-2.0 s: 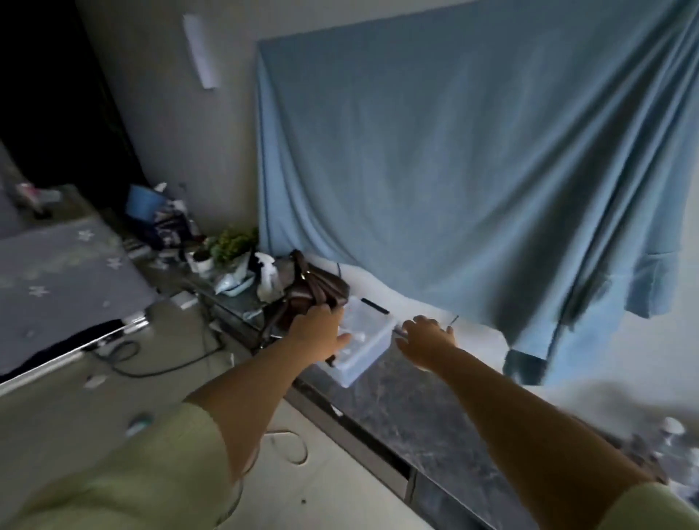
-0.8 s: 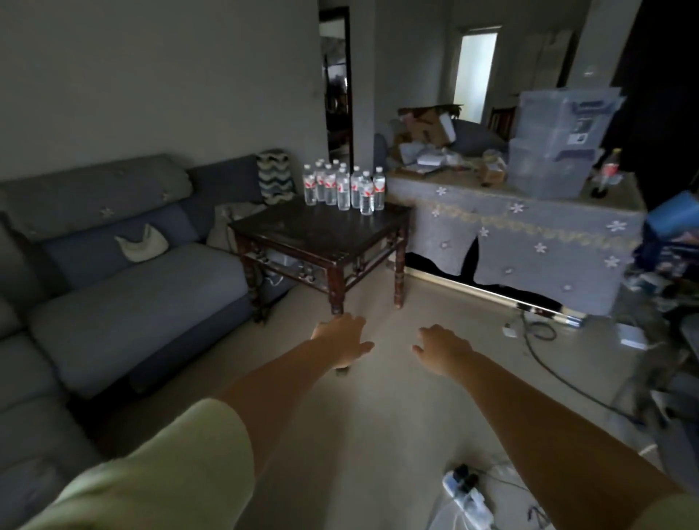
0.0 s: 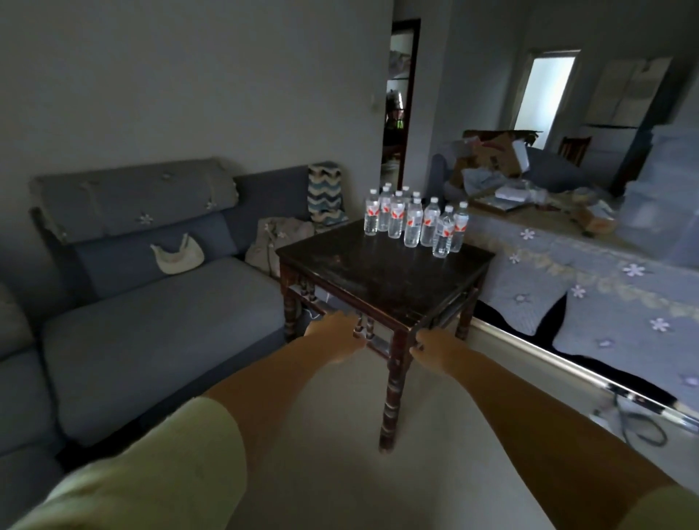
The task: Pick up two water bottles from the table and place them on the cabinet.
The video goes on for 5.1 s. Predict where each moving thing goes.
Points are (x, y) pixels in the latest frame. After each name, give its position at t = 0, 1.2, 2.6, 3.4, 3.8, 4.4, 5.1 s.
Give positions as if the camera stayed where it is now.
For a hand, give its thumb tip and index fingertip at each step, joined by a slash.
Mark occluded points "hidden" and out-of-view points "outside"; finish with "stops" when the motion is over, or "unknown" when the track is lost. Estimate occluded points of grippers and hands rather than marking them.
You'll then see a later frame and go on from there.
clear water bottle with red label: (443, 233) (443, 233) (442, 234) (429, 231) (440, 246) (510, 339) outside
clear water bottle with red label: (459, 227) (459, 227) (463, 228) (468, 245) (474, 272) (528, 399) outside
left hand: (363, 336)/(357, 319) (388, 241)/(385, 239) (445, 240)/(440, 231) (435, 234)/(435, 231) (444, 251)/(449, 249) (511, 347)/(522, 352) outside
right hand: (410, 346)/(418, 343) (417, 252)/(425, 255) (450, 233)/(462, 234) (454, 247)/(466, 249) (458, 271)/(476, 277) (505, 390)/(530, 405) outside

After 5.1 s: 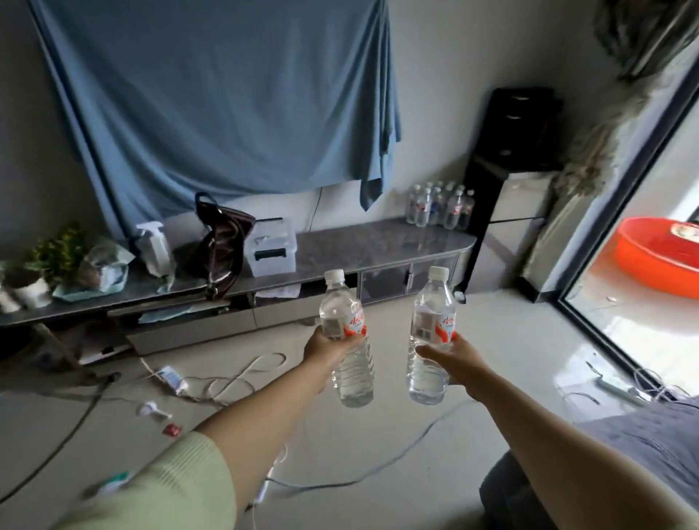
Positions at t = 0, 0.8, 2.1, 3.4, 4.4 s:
clear water bottle with red label: (345, 339) (456, 234) (444, 189) (434, 218) (435, 212)
clear water bottle with red label: (433, 335) (522, 241) (480, 189) (448, 219) (444, 223)
left hand: (367, 342)/(352, 336) (467, 237)/(460, 235) (453, 192)/(441, 195) (438, 220)/(427, 219) (443, 173)/(437, 173)
right hand: (416, 348)/(423, 338) (508, 252)/(513, 250) (472, 195)/(478, 197) (442, 221)/(447, 225) (457, 179)/(458, 184)

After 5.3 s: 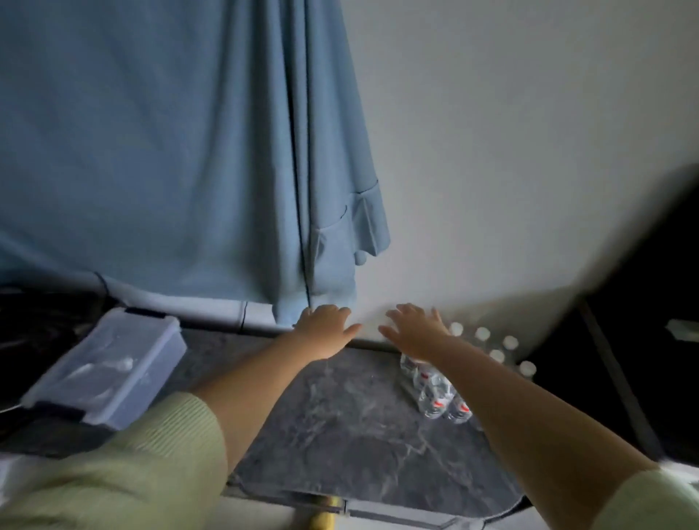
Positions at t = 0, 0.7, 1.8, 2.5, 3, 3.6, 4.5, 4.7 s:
left hand: (359, 324)/(344, 321) outside unknown
right hand: (381, 324)/(388, 311) outside/(20, 514) unknown

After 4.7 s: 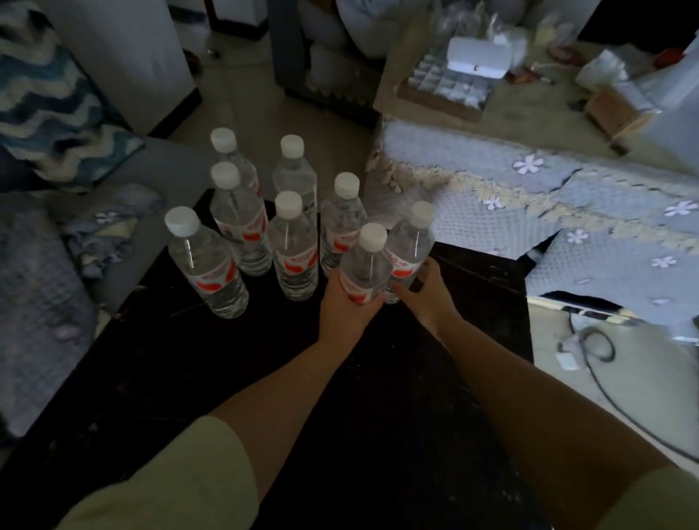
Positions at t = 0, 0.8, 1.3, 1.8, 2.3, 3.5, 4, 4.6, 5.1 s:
clear water bottle with red label: (364, 272) (381, 321) (559, 504) outside hidden hidden hidden hidden hidden
clear water bottle with red label: (406, 252) (468, 321) outside outside hidden hidden hidden hidden hidden
left hand: (385, 296)/(356, 266) (405, 331)/(377, 306) outside/(565, 490) outside unknown
right hand: (388, 284)/(413, 259) (440, 331)/(463, 313) outside outside unknown

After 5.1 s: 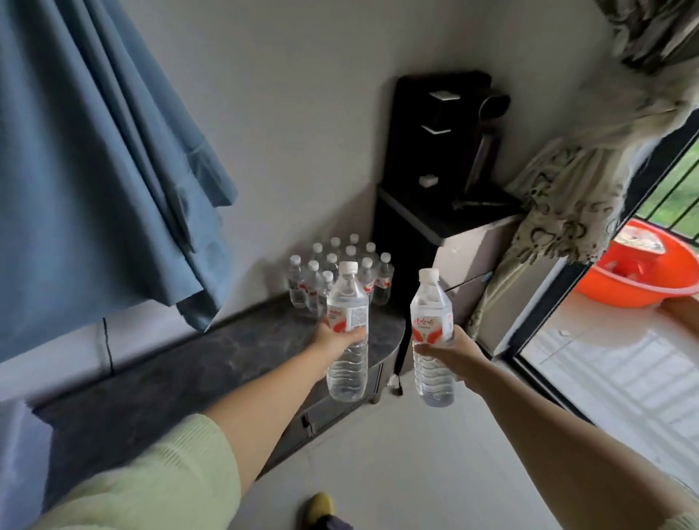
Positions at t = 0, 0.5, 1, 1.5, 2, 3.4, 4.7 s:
clear water bottle with red label: (347, 332) (354, 289) (370, 295) (373, 297) (373, 282) hidden hidden
clear water bottle with red label: (433, 338) (407, 284) (396, 289) (396, 293) (393, 281) hidden hidden
left hand: (369, 333)/(350, 320) (365, 294)/(350, 285) (381, 300)/(362, 294) (381, 305)/(365, 295) (372, 293)/(361, 288) (167, 370)/(139, 361) unknown
right hand: (411, 349)/(423, 339) (393, 293)/(409, 285) (385, 299)/(396, 291) (381, 297)/(395, 296) (396, 305)/(401, 302) (207, 337)/(205, 318) unknown

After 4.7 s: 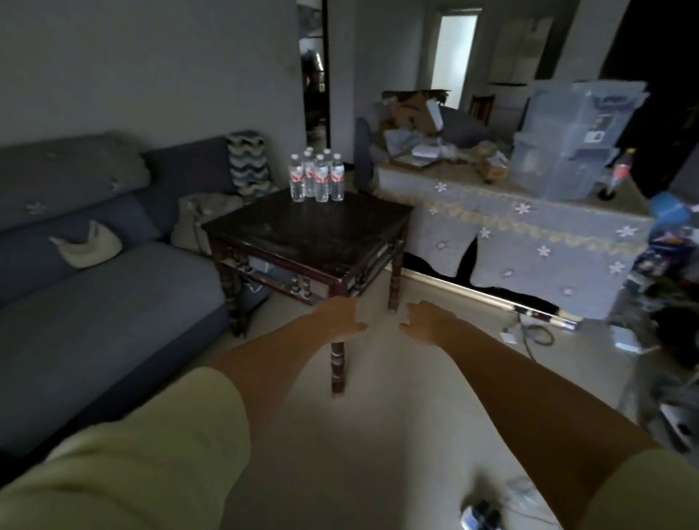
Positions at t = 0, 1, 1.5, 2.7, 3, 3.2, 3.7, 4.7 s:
clear water bottle with red label: (297, 179) (297, 179) (297, 179) (296, 179) (296, 179) (298, 181) (316, 198) (390, 261)
clear water bottle with red label: (321, 179) (321, 179) (321, 179) (322, 179) (321, 182) (320, 188) (338, 205) (375, 285)
left hand: (365, 323)/(354, 301) (270, 214)/(262, 214) (286, 196)/(281, 196) (302, 185)/(293, 181) (301, 183)/(294, 181) (302, 185)/(296, 183) (319, 201)/(321, 201) (381, 263)/(394, 265)
right hand: (397, 321)/(405, 307) (294, 220)/(304, 219) (305, 199)/(315, 199) (311, 183)/(328, 178) (311, 184)/(324, 182) (311, 190)/(324, 188) (330, 202)/(339, 205) (374, 275)/(379, 286)

